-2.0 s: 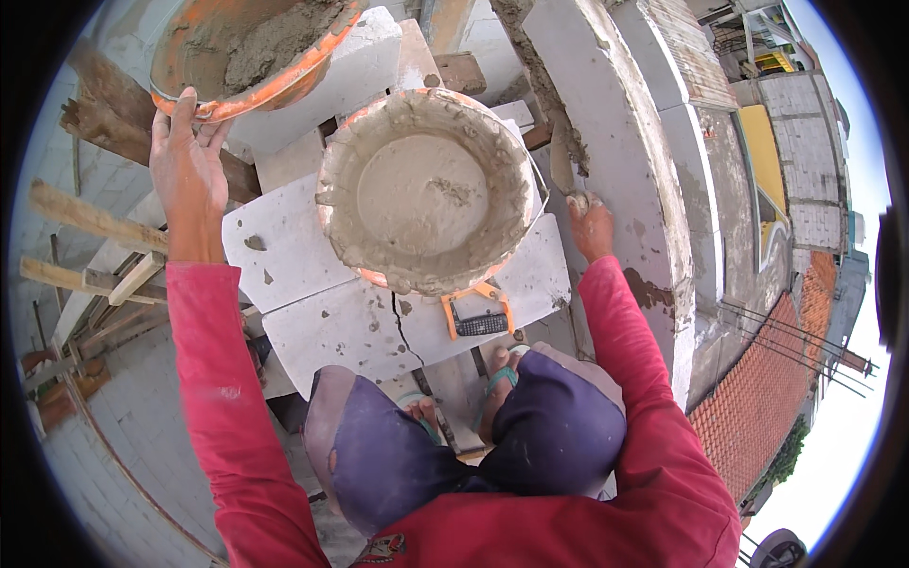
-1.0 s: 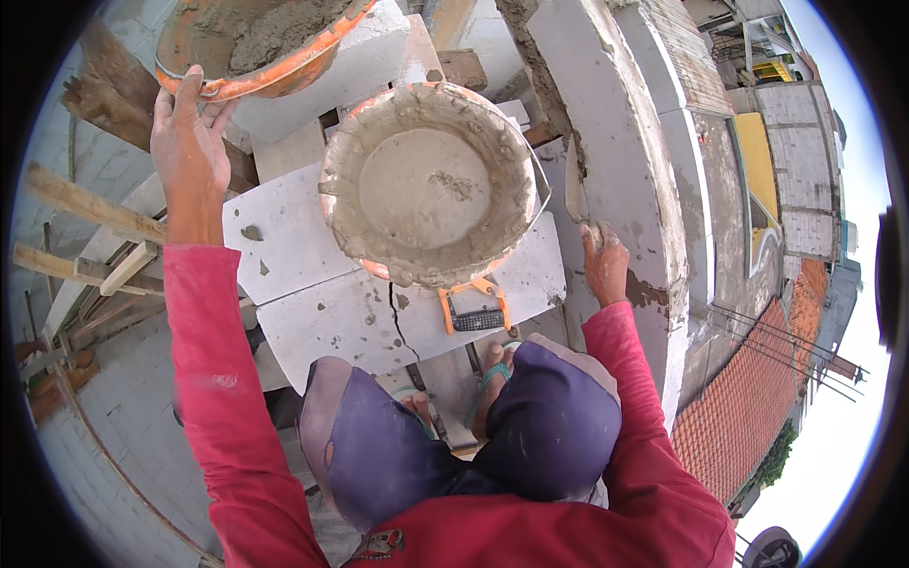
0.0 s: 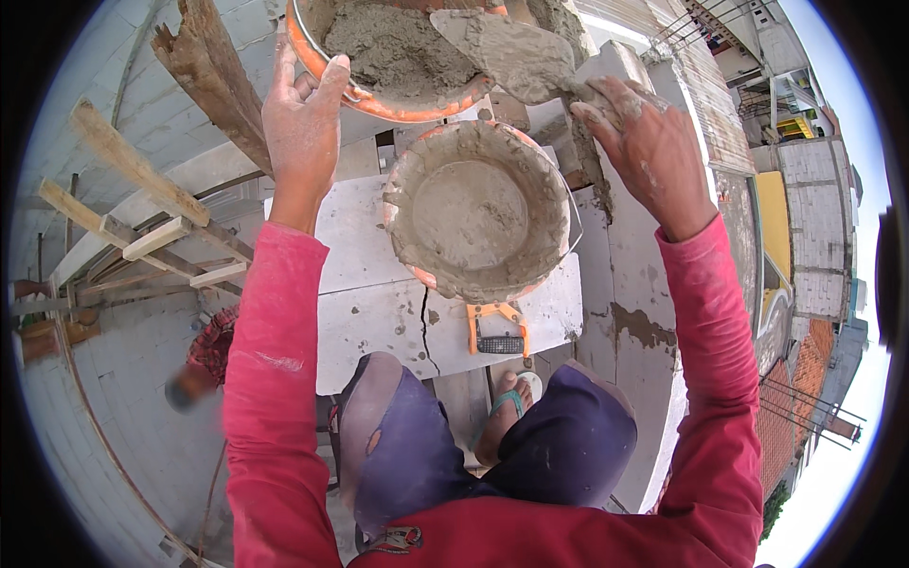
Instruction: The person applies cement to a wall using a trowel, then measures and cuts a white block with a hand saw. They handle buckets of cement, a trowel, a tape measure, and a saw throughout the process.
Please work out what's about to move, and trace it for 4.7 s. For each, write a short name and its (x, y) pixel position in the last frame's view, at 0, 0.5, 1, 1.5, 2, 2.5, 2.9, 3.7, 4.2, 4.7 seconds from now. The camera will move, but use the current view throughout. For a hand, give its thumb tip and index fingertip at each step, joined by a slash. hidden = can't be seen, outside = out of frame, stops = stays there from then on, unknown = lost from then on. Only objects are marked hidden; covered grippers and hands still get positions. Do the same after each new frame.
orange bucket of coarse mortar: (395, 50) (438, 94) (364, 53) (374, 40) (381, 32) (370, 30) (381, 27) (392, 8) outside outside
wooden-handled trowel: (523, 60) (459, 64) (616, 207) (599, 234) (618, 238) (607, 229) (612, 238) (613, 201) (552, 11) outside
left hand: (338, 59)/(301, 42) (387, 64)/(356, 27) (307, 61)/(289, 57) (315, 52)/(299, 50) (321, 46)/(300, 45) (314, 51)/(295, 49) (317, 44)/(302, 44) (320, 36)/(296, 37) (331, 33)/(288, 16) (359, 26)/outside
right hand: (586, 114)/(596, 91) (508, 76)/(517, 63) (630, 246)/(635, 242) (608, 259)/(616, 260) (616, 273)/(627, 269) (614, 261)/(617, 263) (615, 269)/(624, 267) (617, 232)/(624, 231) (633, 115)/(641, 82) (490, 54)/(494, 50)

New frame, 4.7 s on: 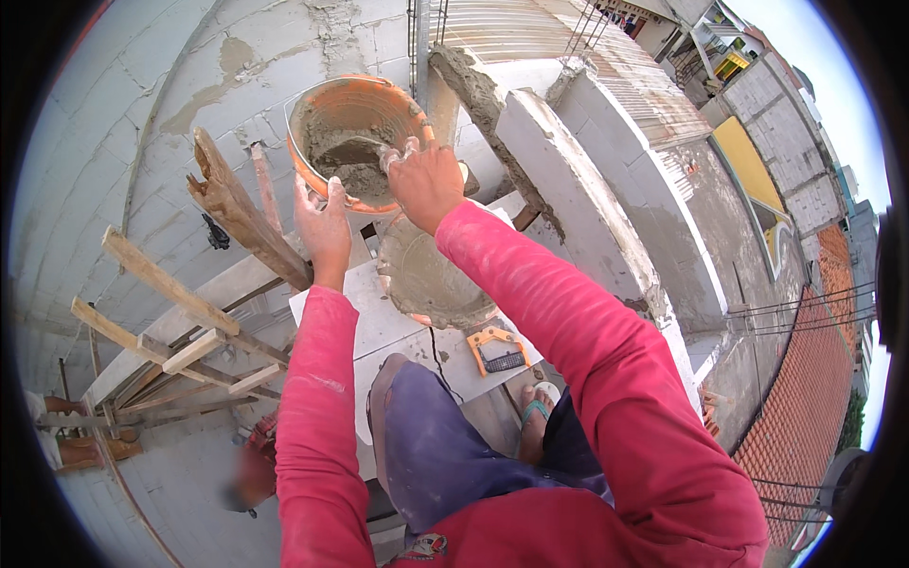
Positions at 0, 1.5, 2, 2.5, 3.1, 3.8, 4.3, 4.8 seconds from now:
orange bucket of coarse mortar: (355, 142) (388, 125) outside (798, 320) (655, 460) (706, 407) (758, 342) hidden
wooden-handled trowel: (369, 143) (335, 108) (437, 150) (764, 350) (728, 451) (701, 404) (668, 337) (475, 268)
left hand: (335, 180)/(305, 166) (325, 170)/(322, 174) (339, 139)/(324, 132) (701, 386)/(686, 363) (616, 475)/(627, 464) (651, 424)/(644, 406) (592, 293)/(562, 287) (609, 496)/(572, 491)
right hand: (403, 172)/(405, 168) (467, 147)/(449, 146) (692, 190)/(656, 185) (818, 355)/(818, 355) (741, 448)/(740, 456) (751, 393)/(748, 402) (767, 332)/(761, 330) (588, 252)/(596, 269)

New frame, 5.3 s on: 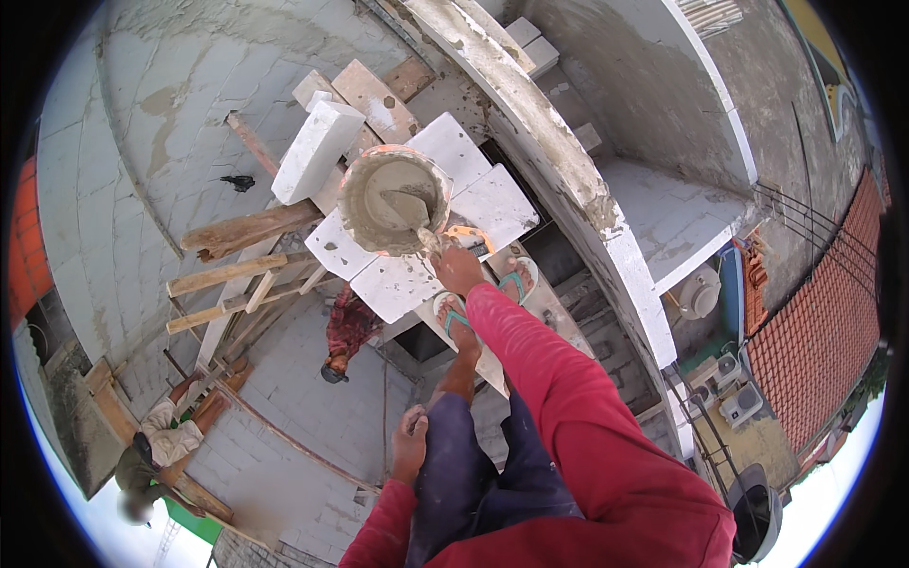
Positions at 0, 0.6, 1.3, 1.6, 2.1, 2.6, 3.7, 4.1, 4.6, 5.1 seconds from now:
left hand: (424, 418)/(420, 407) (335, 350)/(338, 340) (331, 83)/(339, 82) (337, 54)/(342, 52) (313, 32)/(311, 29) (319, 79)/(306, 65) (338, 77)/(325, 56) unknown
right hand: (428, 257)/(446, 263) (433, 243)/(449, 225) (464, 174)/(471, 166) (452, 158)/(456, 151) (435, 107)/(433, 100) (380, 76)/(376, 71) (433, 61)/(439, 37) (505, 130)/(512, 125) (585, 200)/(590, 197) (587, 205)/(595, 204)

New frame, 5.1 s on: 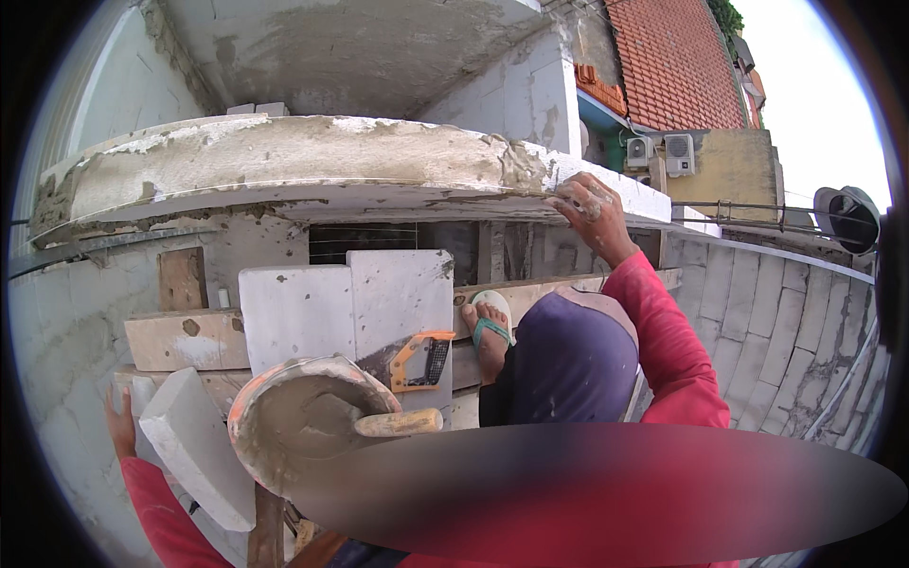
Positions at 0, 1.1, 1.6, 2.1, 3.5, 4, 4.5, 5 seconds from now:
left hand: (124, 390)/(109, 385) (87, 328)/(71, 313) (99, 219)/(89, 226) (169, 197)/(164, 222) (162, 297)/(173, 288) (139, 412)/(142, 395) (219, 479)/(215, 465) (193, 445)/(176, 424)
right hand: (552, 205)/(559, 194) (640, 193)/(650, 188) (599, 203)/(611, 182) (606, 213)/(623, 180) (554, 317)/(535, 303) (503, 403)/(471, 389) (402, 493)/(379, 455) (447, 469)/(398, 455)

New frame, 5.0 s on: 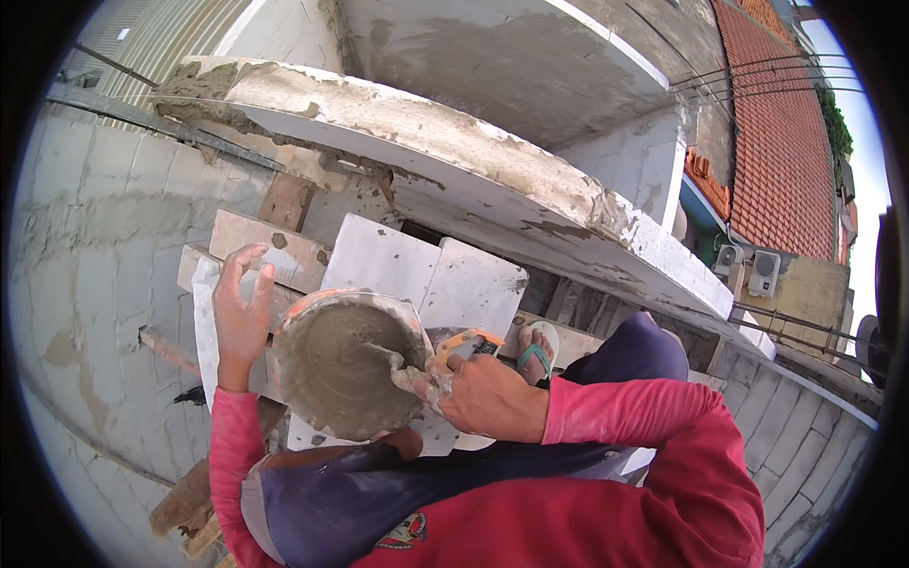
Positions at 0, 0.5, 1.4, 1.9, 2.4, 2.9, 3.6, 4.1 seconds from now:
wooden-handled trowel: (395, 365) (390, 380) (397, 354) (388, 381) (413, 369) stops
yellow tape measure: hidden hidden hidden hidden hidden (675, 352) (653, 353) (707, 355)
left hand: (268, 269)/(262, 252) (243, 401)/(240, 393) (253, 428)/(247, 421) (305, 499)/(306, 488) (381, 504)/(412, 483) (518, 427)/(510, 426) (562, 376)/(540, 377) (624, 381)/(598, 383)
right hand: (454, 395)/(422, 363) (443, 436)/(414, 402) (411, 451)/(430, 426) (420, 445)/(422, 400) (547, 400)/(544, 388) (624, 385)/(622, 381) (661, 351)/(666, 347) (698, 370)/(700, 364)

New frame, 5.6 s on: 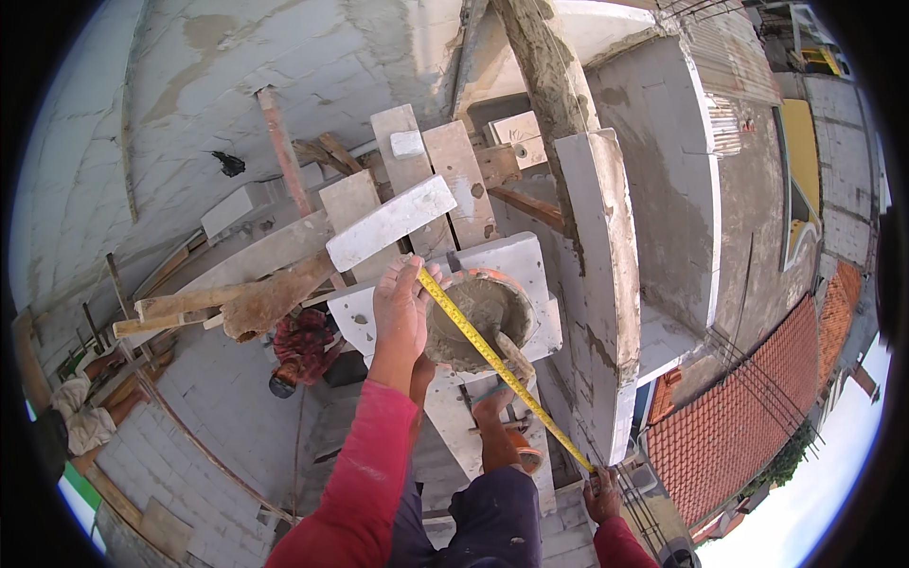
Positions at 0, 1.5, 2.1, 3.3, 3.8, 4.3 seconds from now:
yellow tape measure: (511, 378) (578, 74) (579, 88) (577, 84) (578, 83) (572, 72)
left hand: (417, 261)/(419, 261) (466, 226)/(472, 226) stops
right hand: (588, 483)/(597, 465) (602, 177)/(613, 170) (597, 173)/(609, 169) stops

